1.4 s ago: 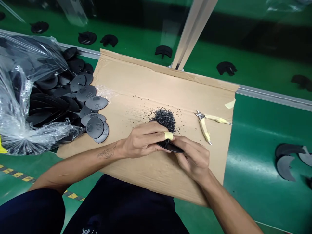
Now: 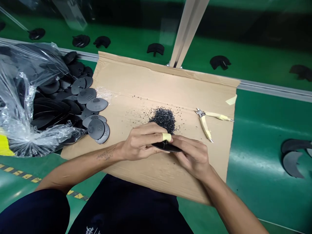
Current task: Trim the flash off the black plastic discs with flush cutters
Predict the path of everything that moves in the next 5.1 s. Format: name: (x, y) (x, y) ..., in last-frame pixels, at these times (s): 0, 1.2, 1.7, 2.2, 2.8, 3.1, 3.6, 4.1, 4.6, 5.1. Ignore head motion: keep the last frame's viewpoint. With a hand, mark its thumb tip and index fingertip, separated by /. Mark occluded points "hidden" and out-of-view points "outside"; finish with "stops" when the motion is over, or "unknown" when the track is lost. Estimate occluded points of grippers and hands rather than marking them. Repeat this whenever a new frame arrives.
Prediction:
yellow-handled flush cutters: (208, 120) (208, 120) hidden hidden (182, 137) (182, 138) (186, 136) (173, 156) (186, 139) (182, 139)
black plastic disc with fitted crescent: (166, 146) (170, 140) (164, 121) (160, 125) (157, 131) (157, 132) (157, 131) (164, 137) stops
left hand: (170, 147)/(176, 140) (172, 140)/(176, 137) (163, 113)/(170, 110) (166, 125)/(167, 117) (168, 135)/(166, 127) (169, 136)/(166, 128) (167, 134)/(165, 125) (160, 131)/(169, 132) (163, 136)/(172, 133) (164, 138)/(170, 133)
right hand: (173, 145)/(165, 142) (178, 141)/(173, 141) unknown

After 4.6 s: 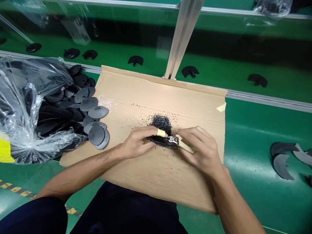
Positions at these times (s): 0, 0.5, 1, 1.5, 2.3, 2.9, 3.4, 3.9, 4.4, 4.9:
yellow-handled flush cutters: (180, 142) (177, 143) (179, 142) (187, 128) (191, 127) stops
black plastic disc with fitted crescent: (162, 141) (162, 143) (161, 143) (159, 129) (170, 135) (109, 38) (94, 53) stops
black crescent plastic piece: (90, 54) (90, 54) (90, 54) (90, 54) (90, 54) (87, 50) (86, 48) (113, 78) (171, 143) (183, 139)
black plastic disc: (98, 112) (98, 112) (98, 112) (98, 112) (98, 112) (98, 112) (98, 112) (98, 112) (98, 112) (98, 105)
left hand: (160, 140)/(167, 136) (161, 142)/(166, 137) (164, 147)/(168, 139) (162, 132)/(162, 122) (172, 129)/(173, 131) (104, 38)/(108, 37) (98, 44)/(95, 42) unknown
right hand: (177, 140)/(172, 131) (177, 140)/(173, 133) (180, 138)/(175, 134) (182, 129)/(185, 123) (180, 138)/(179, 141) (187, 128)/(183, 120) unknown

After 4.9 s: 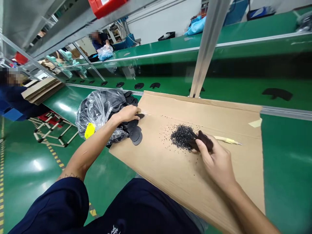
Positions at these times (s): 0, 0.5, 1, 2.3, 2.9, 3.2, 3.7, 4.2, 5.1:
black crescent plastic piece: (202, 142) (198, 143) (193, 144) (195, 145) (188, 148) (187, 149) (187, 149) (183, 143) (186, 143)
black plastic disc: (138, 116) (184, 141) (184, 145) (184, 145) (181, 149) (181, 151) (181, 150) (179, 146) (179, 145)
left hand: (139, 119)/(136, 116) (189, 140)/(186, 136) (186, 143)/(186, 137) (187, 145)/(189, 140) (187, 149)/(192, 143) (186, 151)/(190, 145) (188, 152)/(192, 144) (176, 139)/(190, 143) (185, 145)/(188, 140)
right hand: (197, 139)/(195, 134) (189, 145)/(191, 140) (186, 144)/(188, 146) (189, 146)/(191, 148) (186, 151)/(183, 150) (186, 152)/(181, 150) (186, 151)/(182, 150) (192, 149)/(187, 145) (193, 149)/(196, 136)

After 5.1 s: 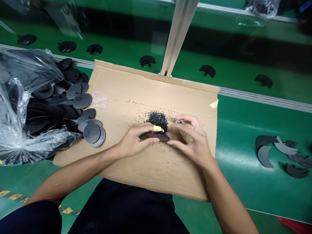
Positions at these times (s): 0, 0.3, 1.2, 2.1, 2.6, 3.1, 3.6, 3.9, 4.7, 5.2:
yellow-handled flush cutters: (185, 126) (186, 126) (177, 139) (175, 136) (179, 138) (180, 148) (175, 139) stops
black plastic disc: (154, 136) (151, 133) (155, 135) (153, 137) (156, 134) (159, 137) (160, 141) stops
left hand: (161, 139)/(163, 131) (159, 132)/(161, 125) (160, 137)/(165, 130) (157, 138)/(167, 130) (157, 135)/(163, 130) (151, 131)/(163, 130) (151, 134)/(163, 132) (153, 135)/(163, 132) (155, 138)/(164, 134) (155, 138)/(164, 134)
right hand: (169, 139)/(171, 124) (181, 128)/(184, 117) (170, 142)/(169, 129) (173, 137)/(169, 130) (169, 138)/(172, 129) (171, 144)/(171, 137) (173, 137)/(170, 130) stops

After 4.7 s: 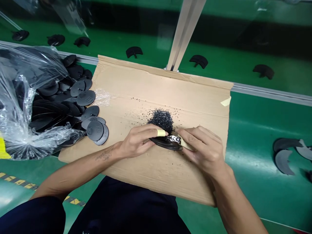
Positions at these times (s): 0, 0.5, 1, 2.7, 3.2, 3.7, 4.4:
yellow-handled flush cutters: (181, 141) (180, 141) (181, 141) (199, 122) stops
black crescent plastic piece: (166, 143) (166, 143) (167, 142) (111, 40) (95, 41) stops
black plastic disc: (164, 142) (164, 143) (165, 142) (108, 41) (93, 41) stops
black crescent plastic piece: (82, 41) (82, 41) (82, 41) (82, 41) (70, 16) (75, 9) (116, 19)
black crescent plastic piece: (134, 51) (134, 51) (134, 51) (134, 51) (134, 51) (134, 51) (126, 46)
left hand: (159, 138)/(168, 134) (158, 138)/(168, 134) (161, 142)/(169, 134) (102, 36)/(107, 39) (82, 31)/(77, 29) (96, 30)/(94, 33) (126, 42)/(122, 38)
right hand: (179, 139)/(174, 130) (179, 137)/(175, 130) (182, 136)/(176, 131) (199, 120)/(196, 115) unknown

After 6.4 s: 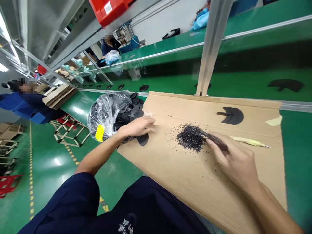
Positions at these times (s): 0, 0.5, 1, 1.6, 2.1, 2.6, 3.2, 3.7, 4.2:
black crescent plastic piece: (216, 142) (228, 147) (212, 150) (209, 142) (203, 142) (203, 143) (204, 142) (200, 141) (196, 142)
black plastic disc: (142, 138) (141, 138) (190, 141) (195, 140) (194, 142) (195, 145) (194, 146) (190, 144) (191, 147)
left hand: (157, 131)/(156, 129) (145, 136)/(144, 131) (190, 133)/(188, 129) (196, 141)/(195, 133) (194, 141)/(201, 131) (195, 143)/(205, 134) (197, 143)/(198, 142) (198, 145)/(200, 141) (198, 147)/(201, 143)
right hand: (208, 141)/(205, 133) (215, 142)/(212, 140) (202, 144)/(199, 143) (201, 141)/(202, 140) (199, 142)/(198, 143) (196, 142)/(198, 148) (198, 144)/(199, 144) (199, 147)/(198, 144) (201, 149)/(195, 144)

